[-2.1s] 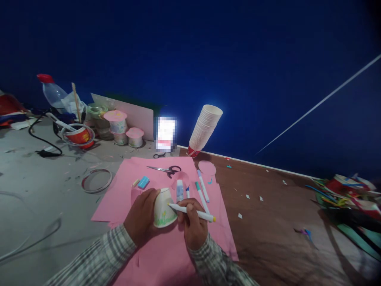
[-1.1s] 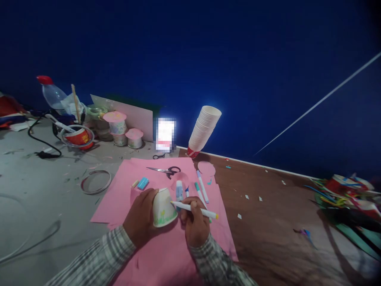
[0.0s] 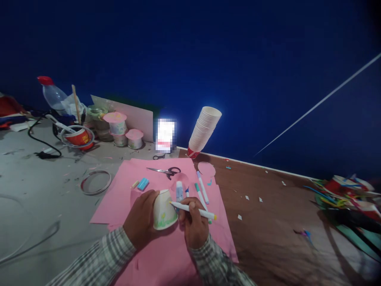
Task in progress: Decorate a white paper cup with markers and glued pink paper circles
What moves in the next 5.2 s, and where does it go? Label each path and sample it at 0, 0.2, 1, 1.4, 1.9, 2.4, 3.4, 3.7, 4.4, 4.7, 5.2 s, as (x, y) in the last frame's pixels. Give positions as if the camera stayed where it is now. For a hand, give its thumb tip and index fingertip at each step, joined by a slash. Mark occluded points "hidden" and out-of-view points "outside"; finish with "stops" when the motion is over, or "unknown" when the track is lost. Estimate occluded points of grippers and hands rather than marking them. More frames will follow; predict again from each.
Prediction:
right hand: (191, 202)/(181, 204) (190, 203)/(180, 206) (192, 203)/(181, 207) (193, 204)/(182, 207) (186, 208)/(177, 210) (185, 207)/(177, 210) (190, 206)/(181, 210) stops

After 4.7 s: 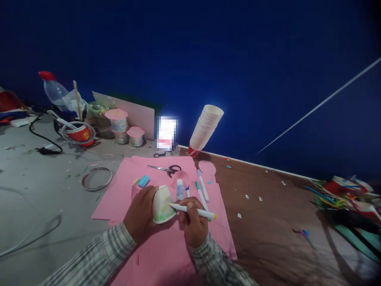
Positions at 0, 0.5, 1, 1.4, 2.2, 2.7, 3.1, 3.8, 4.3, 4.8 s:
white marker with yellow end: (193, 211) (193, 212) (193, 209) (193, 211) (199, 204) (186, 211) (185, 212) (196, 213) (192, 208) (192, 205)
left hand: (173, 221)/(162, 186) (174, 221)/(163, 186) (173, 221)/(162, 185) (173, 222)/(163, 186) (172, 218)/(156, 182) (168, 214)/(153, 182) (171, 219)/(154, 182) (172, 216)/(159, 184) (173, 217)/(162, 187) (173, 218)/(163, 188)
right hand: (189, 203)/(180, 207) (188, 204)/(180, 207) (190, 202)/(181, 206) (189, 204)/(179, 208) (196, 199)/(189, 190) (178, 212)/(180, 193) (178, 209)/(176, 195) (187, 209)/(186, 197) (188, 204)/(179, 202) (186, 201)/(179, 201)

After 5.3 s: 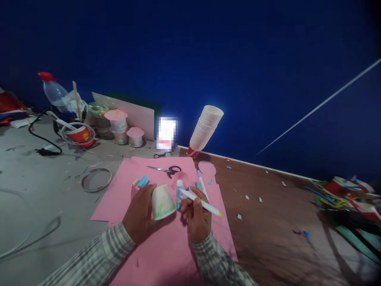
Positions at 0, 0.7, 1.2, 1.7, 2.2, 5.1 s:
white paper cup with marker drawings: (163, 203) (149, 190) (155, 195) (157, 203) (162, 200) (160, 201)
white marker with yellow end: (200, 202) (188, 225) (192, 206) (175, 184) (183, 193) hidden
left hand: (173, 216)/(160, 184) (160, 199)/(143, 171) (163, 209)/(144, 174) (163, 223)/(150, 184) (159, 217)/(149, 177) unknown
right hand: (198, 199)/(191, 191) (178, 213)/(177, 202) (179, 207)/(183, 191) (156, 196)/(165, 172) (166, 202)/(174, 178) unknown

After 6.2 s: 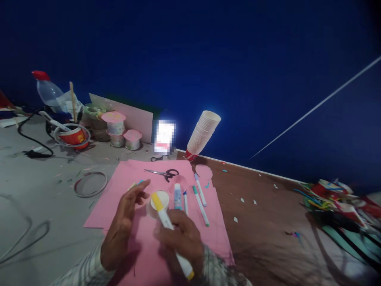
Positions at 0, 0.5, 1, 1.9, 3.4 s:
white marker with yellow end: (174, 238) (191, 205) stops
yellow marker cap: (157, 201) (191, 187) stops
pink paper circle: (179, 182) (179, 182) (179, 182) (179, 182) (181, 173)
left hand: (127, 217)/(142, 187) (165, 223)/(153, 188) (164, 224)/(157, 190) (164, 225)/(155, 189) (150, 200)/(148, 178)
right hand: (162, 232)/(159, 227) (206, 204)/(198, 186) (206, 171)/(207, 172) (210, 174)/(208, 172) (186, 168)/(182, 169)

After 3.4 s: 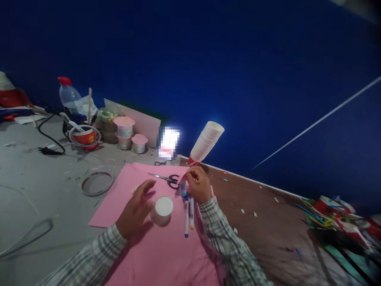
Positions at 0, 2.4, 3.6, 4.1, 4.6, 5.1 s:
blue and white glue stick: (184, 191) (172, 186) (167, 194) (168, 191) (173, 187) (176, 184)
pink paper circle: (185, 179) (155, 179) hidden hidden (161, 180) (162, 179)
left hand: (154, 202)/(153, 181) (152, 170)/(159, 171) unknown
right hand: (190, 174)/(186, 175) (171, 190)/(172, 181) (162, 201)/(166, 188) (165, 195)/(167, 186) (171, 191)/(173, 181) (179, 186)/(180, 180)

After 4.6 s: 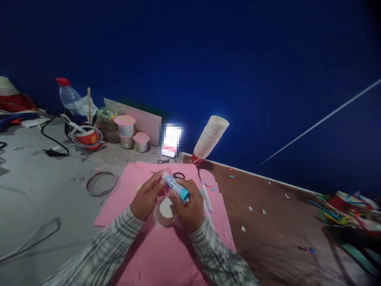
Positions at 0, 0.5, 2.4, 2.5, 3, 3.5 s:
blue and white glue stick: (176, 187) (178, 183) (180, 182) (180, 182) (183, 180) (192, 173)
left hand: (165, 180)/(167, 170) (160, 176)/(168, 169) (165, 179)/(168, 171) (166, 180)/(169, 171) (166, 181)/(171, 173) (159, 174)/(163, 170)
right hand: (173, 190)/(175, 180) (182, 185)/(182, 179) (182, 181)/(182, 179) (185, 179)/(183, 180) (190, 174)/(189, 182) (198, 173)/(197, 174)

